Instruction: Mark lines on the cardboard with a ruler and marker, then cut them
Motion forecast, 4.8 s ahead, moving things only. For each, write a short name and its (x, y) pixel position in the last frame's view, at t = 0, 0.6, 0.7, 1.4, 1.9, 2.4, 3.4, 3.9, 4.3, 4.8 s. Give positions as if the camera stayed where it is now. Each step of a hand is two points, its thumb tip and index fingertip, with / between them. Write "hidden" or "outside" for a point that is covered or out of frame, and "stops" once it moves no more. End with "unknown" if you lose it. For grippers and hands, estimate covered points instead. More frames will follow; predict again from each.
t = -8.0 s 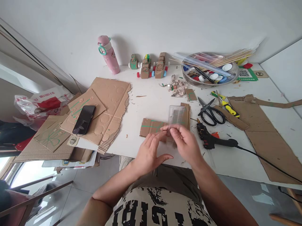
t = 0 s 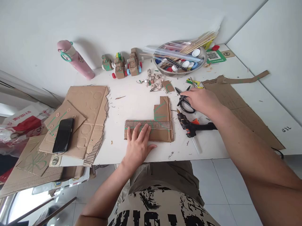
L-shaped cardboard piece with green scribbles: (155, 130) (155, 130) (155, 130) (155, 130) (155, 130) (155, 130) (155, 130) (153, 127) (148, 125) (141, 143)
clear plastic ruler: (149, 125) (150, 125) (149, 125) (149, 125) (149, 125) (149, 125) (149, 124) (153, 119) (175, 112) (161, 119)
black marker pen: hidden (175, 115) (165, 116) (170, 119) (169, 118) (169, 119) (164, 131) (176, 141) (205, 143) (191, 142)
left hand: (151, 142)/(150, 127) (151, 142)/(151, 127) (152, 142)/(151, 127) (153, 143)/(152, 128) (153, 142)/(151, 128) (153, 142)/(151, 127) (150, 141)/(151, 127) (164, 142)/(163, 134) (160, 143)/(164, 126) (135, 148)/(133, 129)
right hand: (187, 96)/(179, 97) (162, 107)/(166, 113) (153, 112)/(155, 118) (150, 113)/(158, 122) (150, 113)/(158, 121) (150, 114)/(157, 122) (153, 124)/(151, 124) (170, 125)/(167, 133) (189, 124)/(194, 129) (177, 127)/(177, 130)

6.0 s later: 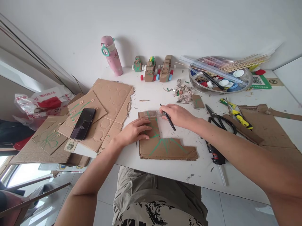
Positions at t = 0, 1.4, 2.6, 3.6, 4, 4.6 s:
clear plastic ruler: (159, 114) (163, 114) (163, 114) (178, 114) stops
black marker pen: (168, 118) (171, 121) (172, 120) (158, 99) (160, 101) (157, 100)
left hand: (150, 138)/(151, 130) (157, 134)/(158, 120) stops
right hand: (161, 115)/(158, 116) (171, 114)/(166, 118) (171, 114)/(164, 119) (145, 100)/(149, 108) (148, 104)/(150, 110) (147, 104)/(150, 111)

